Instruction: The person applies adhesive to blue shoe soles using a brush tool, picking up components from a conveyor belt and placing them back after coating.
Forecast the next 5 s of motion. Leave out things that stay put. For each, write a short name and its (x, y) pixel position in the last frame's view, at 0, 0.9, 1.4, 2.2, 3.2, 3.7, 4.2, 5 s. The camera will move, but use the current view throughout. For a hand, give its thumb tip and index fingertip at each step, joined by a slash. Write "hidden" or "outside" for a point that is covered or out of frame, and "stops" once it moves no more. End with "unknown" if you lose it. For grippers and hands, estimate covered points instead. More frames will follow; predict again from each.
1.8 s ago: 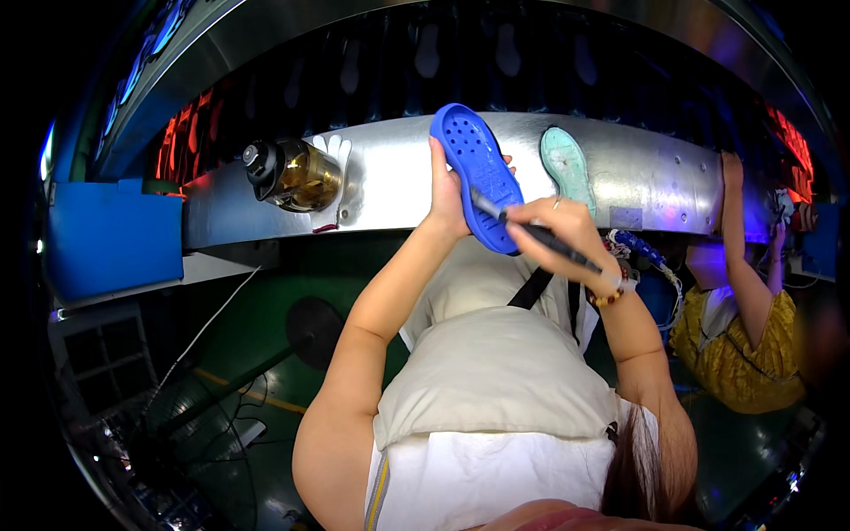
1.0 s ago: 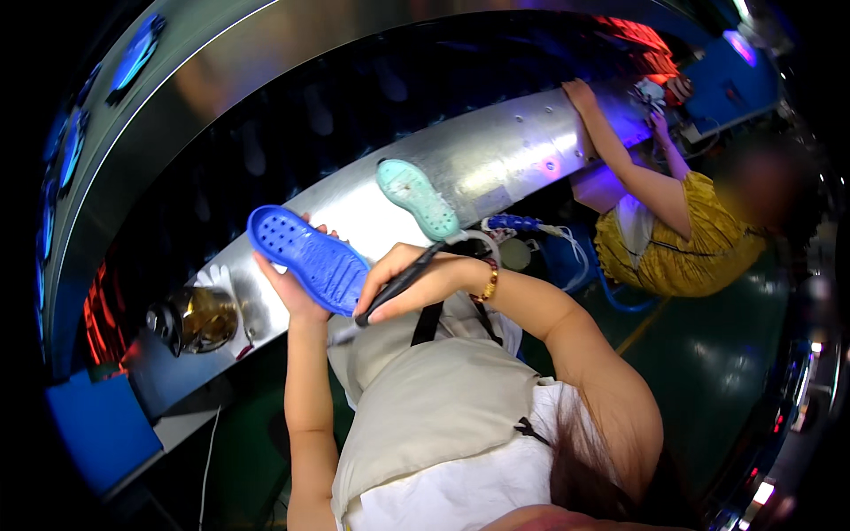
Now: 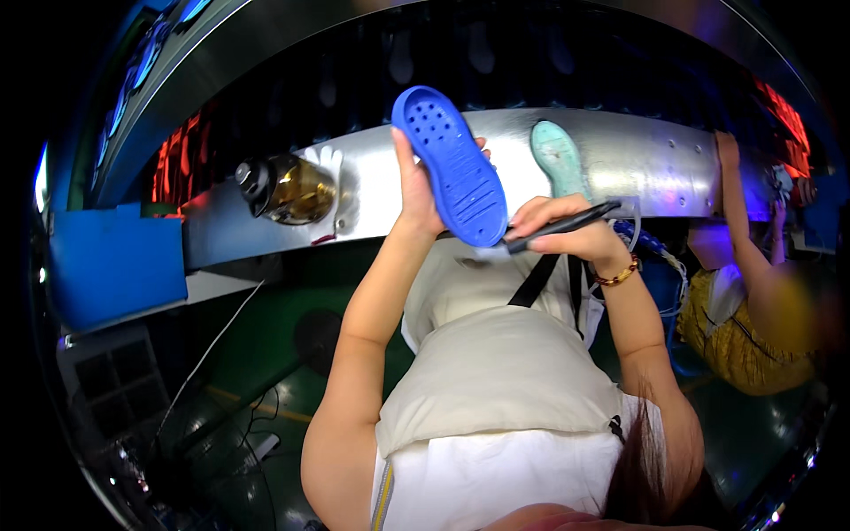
blue shoe sole: (450, 166) (483, 117) (523, 179) (509, 193) outside stops
black-handled glue brush: (551, 228) (549, 196) (563, 242) (568, 205) (596, 184) (604, 179) (583, 178) (591, 178)
left hand: (387, 134)/(465, 128) (429, 133)/(484, 118) (478, 156)/(510, 167) (472, 167)/(507, 182) outside unknown
right hand: (532, 242)/(521, 231) (541, 199)/(530, 185) (547, 260)/(534, 245) (557, 217)/(546, 204) (605, 181)/(598, 175) (611, 176)/(600, 169) (582, 171)/(572, 165) (591, 171)/(583, 165)

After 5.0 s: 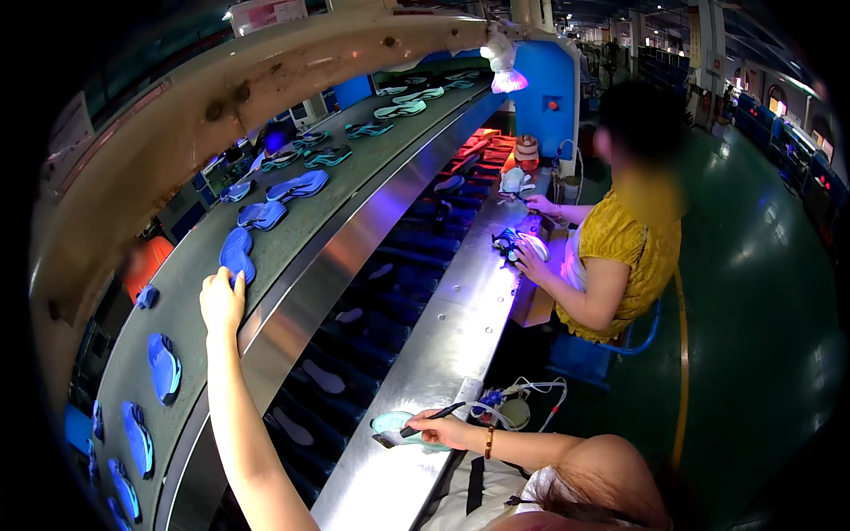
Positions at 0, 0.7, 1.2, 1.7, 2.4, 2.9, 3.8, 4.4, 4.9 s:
blue shoe sole: (236, 255) (280, 386) (369, 499) (372, 494) (368, 505) (359, 505) (332, 489) (387, 489) (390, 513)
black-handled glue brush: (420, 425) (433, 401) (413, 404) (371, 454) (413, 484) (398, 484) (396, 478) (428, 496) (420, 485)
left hand: (240, 275)/(228, 279) (289, 430)/(285, 408) (337, 520)/(364, 486) (331, 510)/(353, 469) (327, 519)/(355, 481) (315, 524)/(340, 480) (308, 514)/(327, 474) (360, 499)/(379, 487) (357, 519)/(381, 509)
right hand: (414, 424)/(408, 426) (426, 400)/(425, 392) (409, 401)/(399, 395) (368, 455)/(357, 454) (414, 500)/(404, 497) (394, 495)/(383, 493) (395, 476)/(386, 479) (435, 514)/(419, 516) (432, 500)/(414, 502)

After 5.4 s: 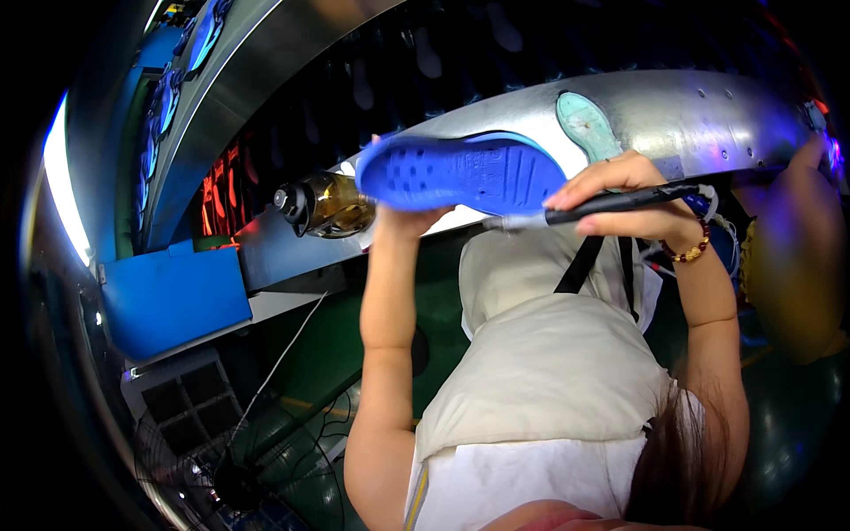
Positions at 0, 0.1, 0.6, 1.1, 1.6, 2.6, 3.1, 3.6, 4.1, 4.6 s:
blue shoe sole: (461, 174) (462, 166) (475, 172) (458, 155) (481, 114) (532, 183) (506, 175) (497, 159) outside outside
black-handled glue brush: (595, 206) (570, 182) (565, 235) (564, 219) (571, 200) (595, 208) (590, 155) (561, 169) (651, 138) (627, 153)
left hand: (379, 147)/(452, 138) (408, 144)/(478, 123) (422, 150)/(495, 131) (394, 141)/(473, 116) (430, 135)/(481, 106) (500, 156)/(522, 170) (473, 155)/(510, 165) (466, 155)/(501, 155) outside (541, 170)/(519, 140)
right hand: (575, 225)/(558, 203) (555, 195)/(543, 180) (542, 232)/(537, 223) (553, 232)/(539, 215) (553, 203)/(538, 187) (579, 232)/(561, 220) (567, 183)/(558, 175) (535, 167)/(534, 170) (665, 124)/(650, 127) (641, 142)/(629, 147)

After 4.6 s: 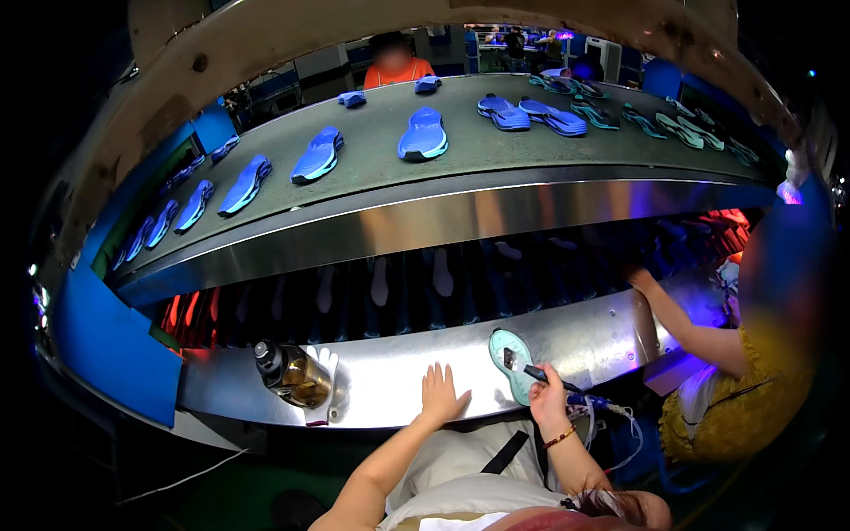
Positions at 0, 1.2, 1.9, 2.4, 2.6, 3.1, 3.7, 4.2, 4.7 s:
black-handled glue brush: (538, 373) (518, 381) (521, 384) (526, 384) (530, 384) (522, 379) (537, 376) stops
left hand: (468, 389)/(455, 365) (454, 441)/(462, 423) (452, 438)/(441, 438) (428, 439)/(419, 438) (431, 436)/(428, 431) (432, 427)/(437, 421) (422, 425)/(434, 416) (432, 451)/(445, 446) (425, 445)/(432, 439)
right hand: (549, 364)/(540, 368) (524, 373)/(514, 376) (524, 376)/(515, 378) (531, 375)/(522, 377) (532, 375)/(523, 377) (524, 370)/(515, 373) (540, 368)/(531, 370) stops

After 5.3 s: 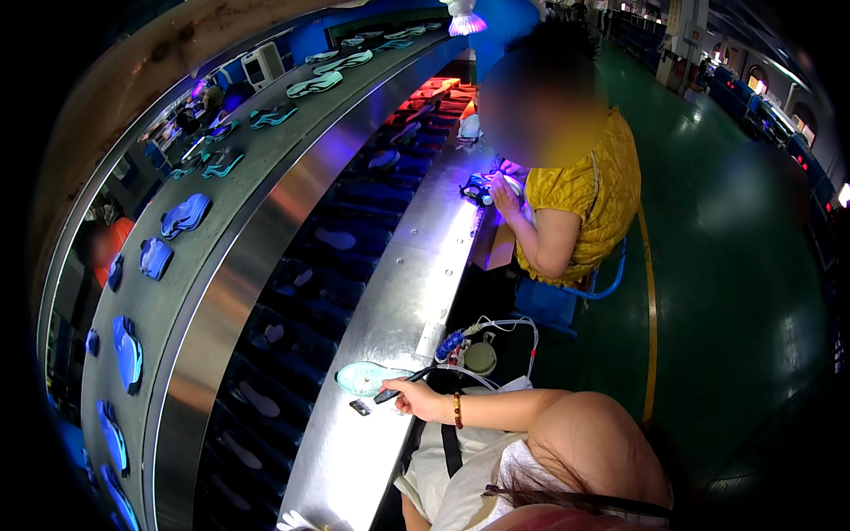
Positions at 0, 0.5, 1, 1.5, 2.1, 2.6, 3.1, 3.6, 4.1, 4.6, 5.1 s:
black-handled glue brush: (392, 390) (403, 386) (405, 379) (407, 364) (401, 345) (402, 346) (403, 349) stops
left hand: (409, 477)/(404, 471) (409, 482)/(404, 478) (404, 474)/(399, 474) (400, 463)/(393, 462) (431, 442)/(427, 440) (430, 452)/(430, 448) (433, 454)/(433, 451) (410, 464)/(412, 462) (431, 466)/(430, 463) (438, 454)/(441, 447) (461, 449)/(460, 439)
right hand: (384, 383)/(381, 392) (390, 383)/(387, 389) (389, 379)/(388, 387) (394, 365)/(392, 373) stops

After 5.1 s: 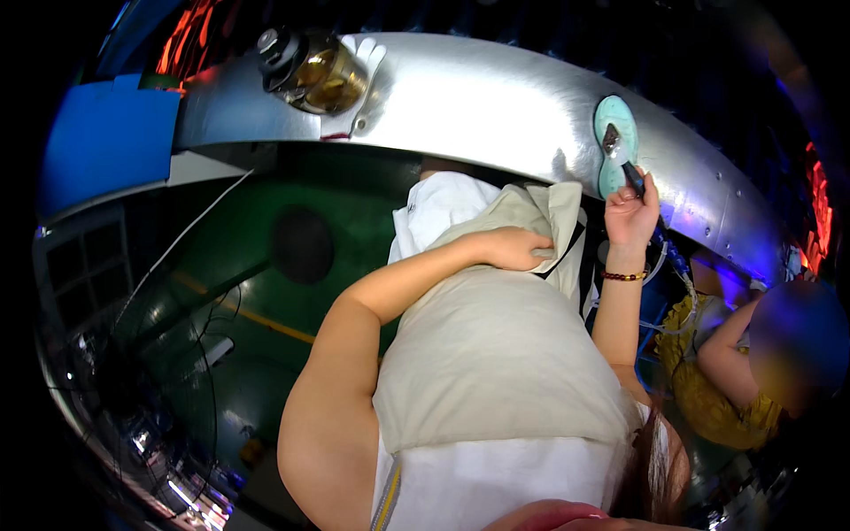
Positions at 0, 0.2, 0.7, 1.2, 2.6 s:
black-handled glue brush: (628, 171) (623, 175) (581, 128) (571, 126) (578, 138)
left hand: (546, 258)/(549, 249) (527, 240)/(539, 238) (470, 200)/(478, 206) (512, 192)/(508, 188) (507, 187)/(511, 188)
right hand: (649, 178)/(638, 171) (646, 178)/(639, 173) (622, 142)/(614, 133) (615, 147)/(592, 133) (559, 200)/(557, 204)

